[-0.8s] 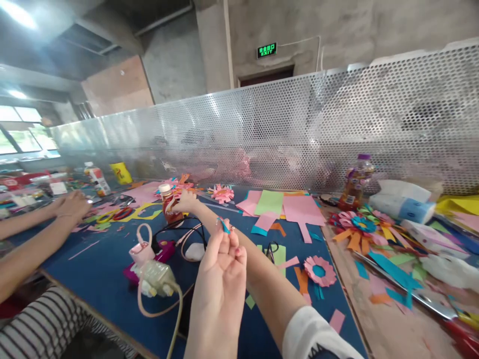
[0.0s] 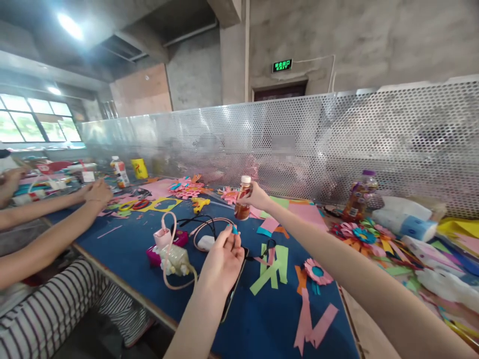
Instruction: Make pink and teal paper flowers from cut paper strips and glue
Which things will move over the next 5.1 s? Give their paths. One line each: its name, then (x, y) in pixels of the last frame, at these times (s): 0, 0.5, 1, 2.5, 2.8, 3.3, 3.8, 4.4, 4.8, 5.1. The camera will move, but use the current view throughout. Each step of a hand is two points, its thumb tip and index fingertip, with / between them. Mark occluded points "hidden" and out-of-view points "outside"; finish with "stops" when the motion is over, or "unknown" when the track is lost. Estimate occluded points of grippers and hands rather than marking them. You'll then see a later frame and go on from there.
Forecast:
pink and teal paper flower: (317, 271) (317, 271) (317, 271) (329, 256) (329, 256) (328, 255) (329, 254) (335, 241) stops
small teal paper petal: (234, 230) (271, 220) (324, 230) (337, 242) (337, 242) (337, 242) (337, 242) (343, 239) stops
left hand: (234, 227)/(232, 228) (270, 216)/(267, 214) (317, 239)/(317, 236) (333, 255)/(328, 245) (331, 255)/(329, 246) (329, 254)/(328, 246) (328, 253)/(328, 245) (329, 241)/(334, 232) (332, 243)/(337, 237) (332, 243)/(339, 238)
right hand: (236, 202)/(244, 186) (268, 199)/(269, 202) (326, 230)/(325, 234) (342, 241)/(341, 246) (342, 243)/(341, 247) (344, 243)/(342, 248) (344, 243)/(342, 247) (352, 252)/(343, 237) (354, 249)/(343, 246) (355, 251)/(343, 247)

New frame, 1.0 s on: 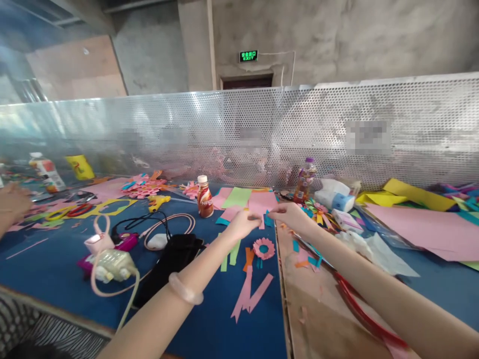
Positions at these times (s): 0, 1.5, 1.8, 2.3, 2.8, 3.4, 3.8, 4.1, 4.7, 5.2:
pink and teal paper flower: (263, 248) (269, 237) (268, 238) (268, 237) (268, 236) (271, 224) (272, 224) stops
small teal paper petal: (267, 215) (275, 224) (275, 224) (275, 224) (275, 224) (278, 221) (277, 223) (276, 223) (276, 223) hidden
left hand: (262, 225)/(263, 222) (271, 236)/(270, 228) (270, 236)/(270, 229) (269, 236)/(270, 229) (268, 235)/(270, 228) (268, 224)/(271, 216) (270, 226)/(273, 220) stops
right hand: (268, 215)/(269, 219) (278, 223)/(279, 227) (278, 225)/(278, 228) (279, 225)/(279, 229) (280, 225)/(279, 229) (284, 231)/(279, 220) (284, 228)/(277, 227) (284, 230)/(277, 228) (284, 231)/(276, 229) (280, 236)/(276, 229)

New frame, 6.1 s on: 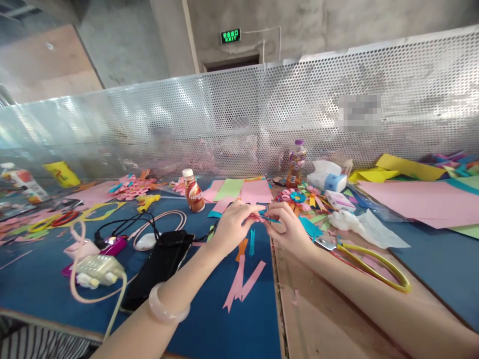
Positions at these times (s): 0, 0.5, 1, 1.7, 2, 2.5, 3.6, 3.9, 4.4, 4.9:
pink and teal paper flower: (258, 217) (259, 219) (260, 220) (260, 220) (260, 220) (257, 224) (256, 226) stops
left hand: (257, 217)/(266, 208) (258, 218)/(269, 212) (257, 220)/(270, 213) (259, 221)/(270, 213) (260, 220)/(270, 213) (259, 218)/(251, 202) (258, 221)/(250, 203) (259, 222)/(250, 204) (259, 222)/(251, 205) (260, 224)/(254, 207)
right hand: (267, 223)/(264, 217) (268, 224)/(267, 220) (267, 225)/(266, 221) (267, 225)/(266, 222) (268, 226)/(267, 222) (264, 217)/(266, 217) (262, 221)/(266, 223) (262, 221)/(265, 225) stops

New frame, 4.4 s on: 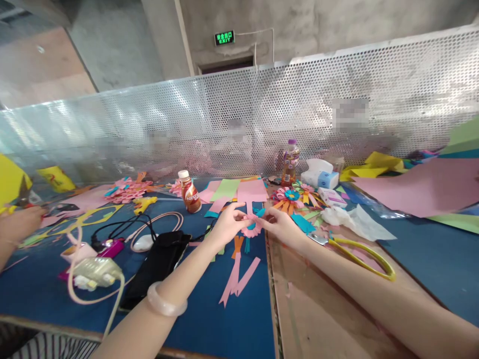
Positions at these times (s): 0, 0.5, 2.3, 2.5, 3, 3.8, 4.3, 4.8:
pink and teal paper flower: (252, 225) (253, 226) (260, 240) stops
large scissors with red and yellow handles: (338, 246) (338, 246) (338, 246) (338, 246) (338, 246) (385, 255) (367, 280) (363, 278)
left hand: (254, 221)/(247, 204) (254, 222)/(249, 206) (233, 205)/(230, 200) (231, 205)/(229, 202) (252, 222)/(245, 212) (249, 214)/(247, 208) stops
right hand: (256, 219)/(262, 224) (256, 219)/(262, 225) (269, 221)/(268, 215) (285, 224)/(283, 204) (350, 265)/(340, 252) (416, 273)/(403, 269) (397, 288)/(376, 279) (340, 227)/(330, 224)

